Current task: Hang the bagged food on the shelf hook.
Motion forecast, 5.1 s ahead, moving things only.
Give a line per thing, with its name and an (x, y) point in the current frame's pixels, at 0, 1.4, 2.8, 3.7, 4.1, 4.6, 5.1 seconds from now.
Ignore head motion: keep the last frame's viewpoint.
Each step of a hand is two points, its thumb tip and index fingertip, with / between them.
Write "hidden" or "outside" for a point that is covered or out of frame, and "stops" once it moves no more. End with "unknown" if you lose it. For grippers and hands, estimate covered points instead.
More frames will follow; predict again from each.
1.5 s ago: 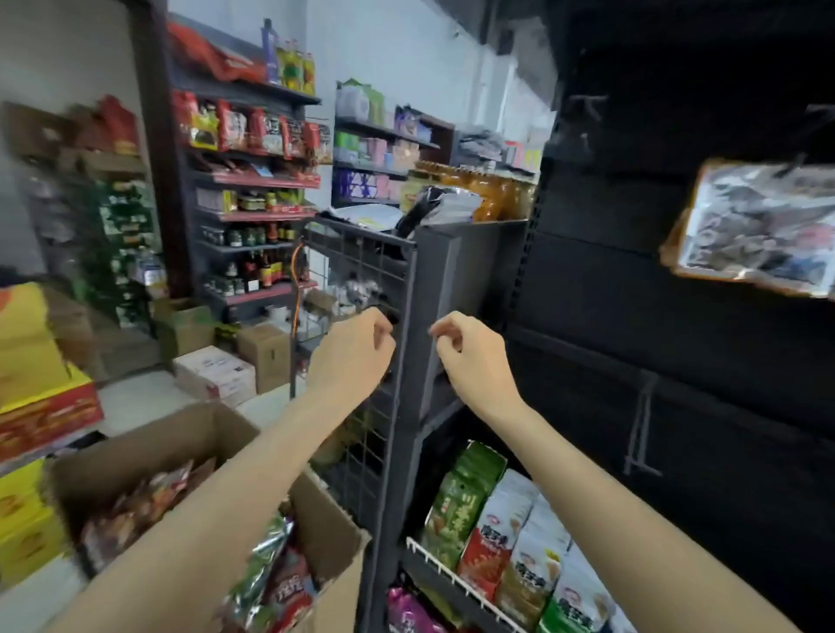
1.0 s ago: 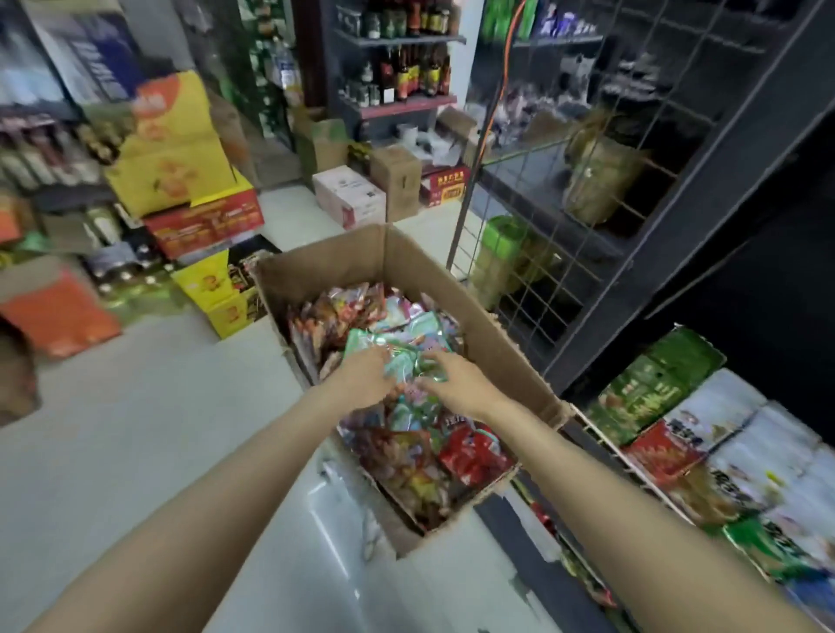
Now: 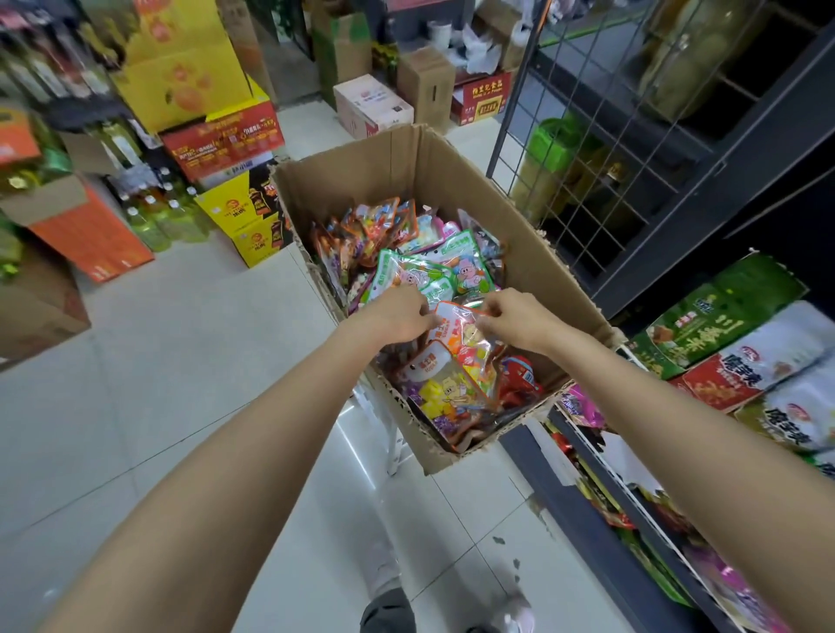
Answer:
left hand: (441, 316)/(421, 317) outside unknown

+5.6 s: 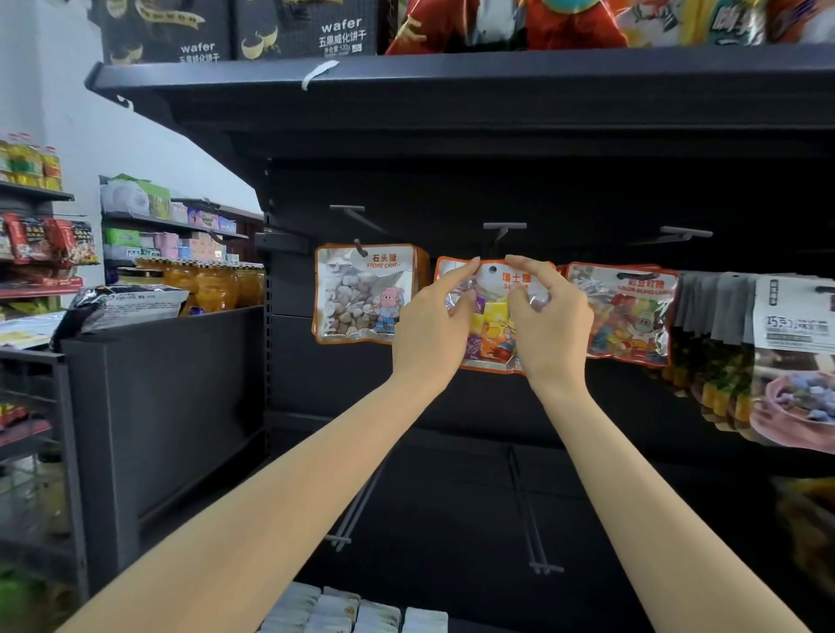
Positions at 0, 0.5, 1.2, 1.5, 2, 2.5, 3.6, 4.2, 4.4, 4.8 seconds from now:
orange-edged Swiss candy bag: (492, 317) (489, 305) (445, 284) stops
orange-edged Swiss candy bag with purple sweets: hidden hidden hidden hidden outside outside outside (293, 317) (346, 318) (297, 312)
stone candy bag: hidden hidden hidden hidden hidden hidden (10, 423) (400, 339) (452, 332) (386, 294)
left hand: (466, 287)/(473, 253) (480, 303)/(475, 256) (460, 288)/(460, 264) (325, 303)/(329, 291) outside outside outside (271, 289)/(269, 286) (326, 283)/(319, 280) (260, 274)/(263, 287)
right hand: (516, 282)/(512, 252) (506, 298)/(508, 260) (477, 301)/(464, 294) (368, 309)/(357, 301) outside outside (14, 400)/outside (469, 309)/(436, 289) (477, 302)/(474, 281) (402, 270)/(400, 245)

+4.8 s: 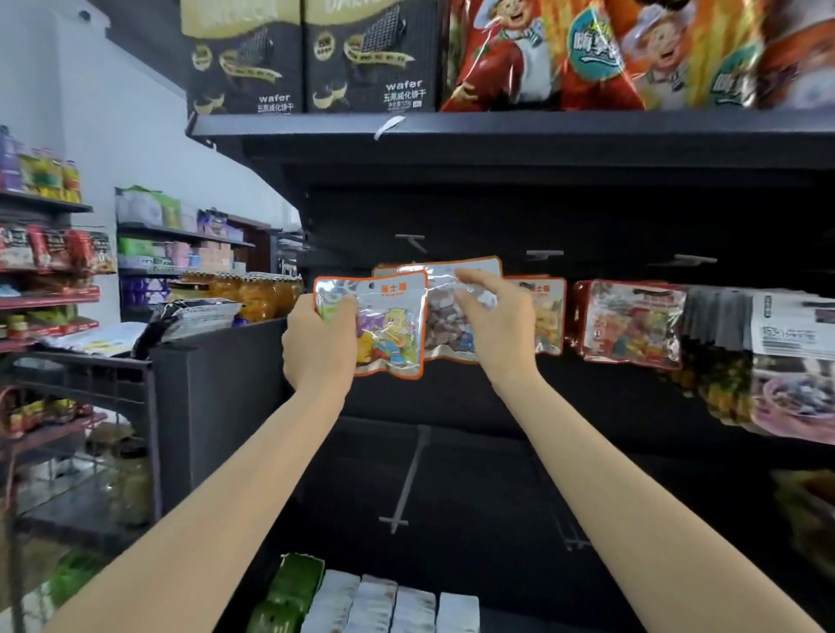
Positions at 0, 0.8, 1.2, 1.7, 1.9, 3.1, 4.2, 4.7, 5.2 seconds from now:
orange-edged Swiss candy bag with purple sweets: (374, 325) (333, 325) (364, 326) (528, 327) (533, 328) (526, 315) stops
stone candy bag: (454, 311) (413, 305) stops
left hand: (341, 293)/(339, 303) (299, 285)/(300, 300) (333, 285)/(327, 295) (512, 293)/(514, 270) (511, 294)/(513, 273) (519, 301)/(517, 276) outside outside outside
right hand: (458, 289)/(455, 268) (422, 279)/(423, 261) (446, 284)/(441, 263) (559, 299)/(553, 269) (560, 301)/(557, 272) (530, 314)/(524, 305) outside outside outside

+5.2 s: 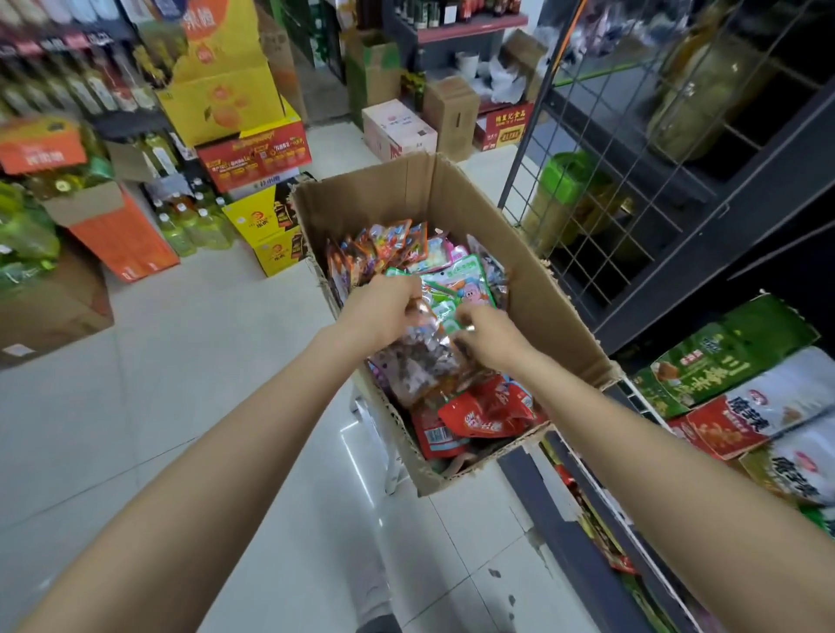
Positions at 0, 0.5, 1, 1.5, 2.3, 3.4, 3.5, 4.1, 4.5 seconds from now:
stone candy bag: (417, 362) (742, 176) hidden hidden hidden hidden hidden hidden hidden
green-edged candy ball bag: (446, 324) (800, 84) hidden hidden hidden hidden hidden hidden hidden
left hand: (425, 315)/(411, 308) (723, 103)/(681, 93) unknown
right hand: (457, 336)/(466, 333) (671, 155)/(697, 94) unknown

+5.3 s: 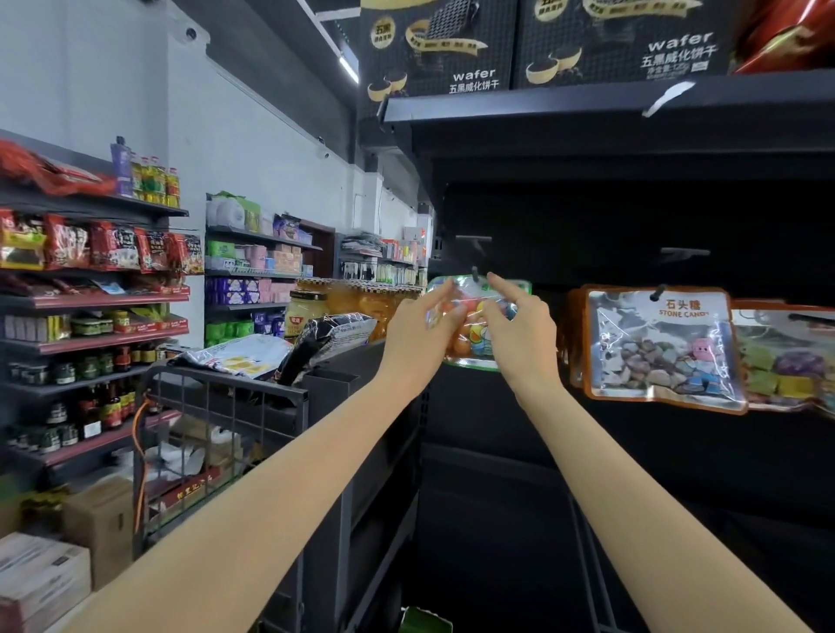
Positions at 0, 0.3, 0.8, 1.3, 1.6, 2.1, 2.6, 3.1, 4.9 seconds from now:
green-edged candy ball bag: hidden hidden hidden hidden outside outside outside outside (469, 313)
green-edged candy ball bag: hidden hidden hidden hidden hidden outside outside outside (394, 329)
left hand: (463, 301)/(453, 272) (470, 318)/(465, 280) (457, 317)/(460, 290) (352, 363)/(363, 346) outside/(158, 630) outside outside outside (379, 302)/(392, 272)
right hand: (491, 299)/(494, 266) (499, 309)/(510, 278) (491, 319)/(494, 285) (389, 367)/(376, 353) (188, 626)/(173, 615) outside outside outside (479, 285)/(480, 249)

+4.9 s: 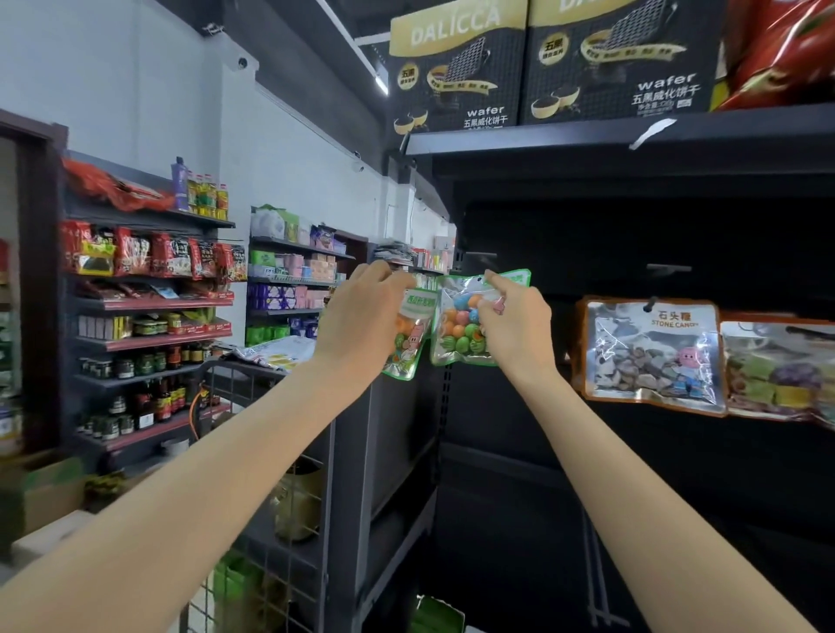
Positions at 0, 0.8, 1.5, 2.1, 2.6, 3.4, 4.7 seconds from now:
green-edged candy ball bag: (410, 333) (410, 335) (430, 345) (479, 325) (473, 329) (492, 316) hidden
left hand: (396, 309)/(409, 283) (396, 305)/(414, 281) (415, 296)/(439, 283) (467, 276)/(478, 265) (469, 280)/(473, 269) (488, 327)/(483, 293) outside
right hand: (486, 295)/(489, 263) (486, 304)/(491, 274) (499, 283)/(523, 304) (497, 282)/(499, 260) (505, 287)/(507, 271) (498, 308)/(510, 278) outside

